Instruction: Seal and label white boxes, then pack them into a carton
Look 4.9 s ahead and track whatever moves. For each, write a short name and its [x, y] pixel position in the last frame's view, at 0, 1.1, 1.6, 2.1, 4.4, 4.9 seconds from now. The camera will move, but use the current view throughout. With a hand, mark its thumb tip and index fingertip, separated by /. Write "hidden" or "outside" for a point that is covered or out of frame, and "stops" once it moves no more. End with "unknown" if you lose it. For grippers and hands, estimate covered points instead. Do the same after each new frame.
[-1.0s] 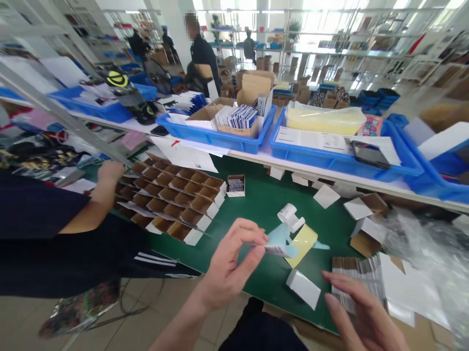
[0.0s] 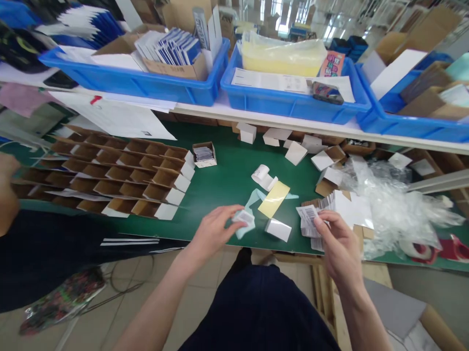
white barcode label: [310, 214] [280, 228] [279, 228] [280, 229] hidden hidden
small white box: [278, 229] [278, 229] [278, 229] [279, 230] outside outside
left hand: [243, 225]/[241, 209] [202, 299]/[196, 296] unknown
right hand: [312, 223]/[311, 221] [282, 227]/[284, 225] [282, 227]/[284, 226] [285, 225]/[287, 223] outside outside

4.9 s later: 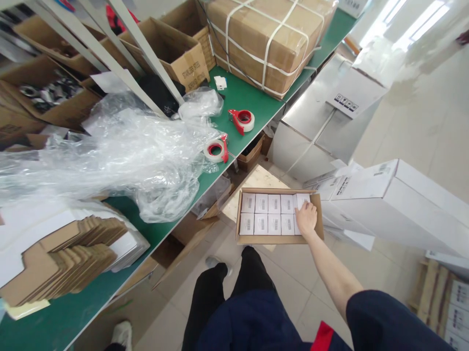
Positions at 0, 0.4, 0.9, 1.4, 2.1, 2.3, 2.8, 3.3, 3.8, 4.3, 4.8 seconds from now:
white cardboard carton: [278, 215] [278, 215] [278, 215] [276, 216] [275, 213] [276, 212] [278, 214] [277, 213] [273, 217] [267, 213] [264, 211]
right hand: [297, 209]/[304, 203] [287, 213]/[292, 205] [290, 212]/[295, 208] [299, 217]/[304, 215] unknown

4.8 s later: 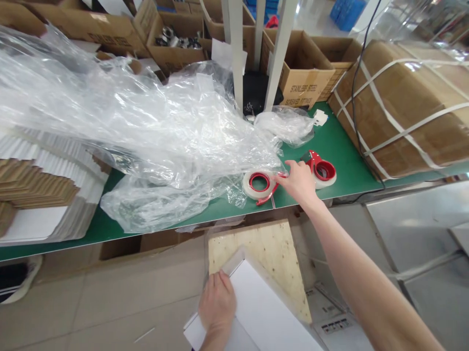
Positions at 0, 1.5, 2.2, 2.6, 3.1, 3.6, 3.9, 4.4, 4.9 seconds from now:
white cardboard carton: [253, 314] [254, 329] [251, 328] [251, 329] [259, 350] [269, 337] stops
red tape dispenser: [263, 184] hidden [275, 203] [274, 207] outside outside outside outside outside
left hand: [223, 276]/[223, 284] [223, 277]/[223, 283] [223, 277]/[224, 283] [223, 276]/[224, 283] [224, 277]/[226, 282] [225, 277]/[228, 279] [225, 276]/[227, 280] [236, 350]/outside [190, 285]/[191, 289]

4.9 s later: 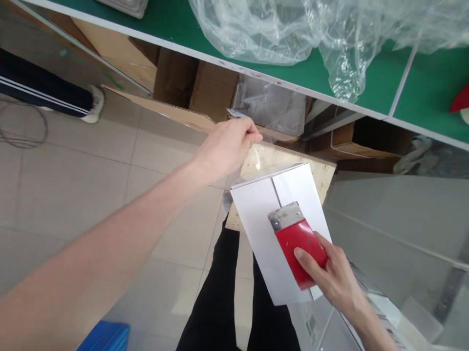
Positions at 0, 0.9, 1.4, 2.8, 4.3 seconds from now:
white cardboard carton: [281, 232] [281, 232] [278, 225] [285, 231] [304, 273]
red tape dispenser: [297, 244] [283, 217] [281, 214] outside outside
left hand: [260, 136]/[257, 143] [265, 159]/[262, 163] [283, 158]/[286, 154] [344, 265]/[316, 246] [313, 296]/[324, 285]
right hand: [296, 249]/[297, 251] [281, 212]/[288, 224] [281, 210]/[289, 224] outside outside

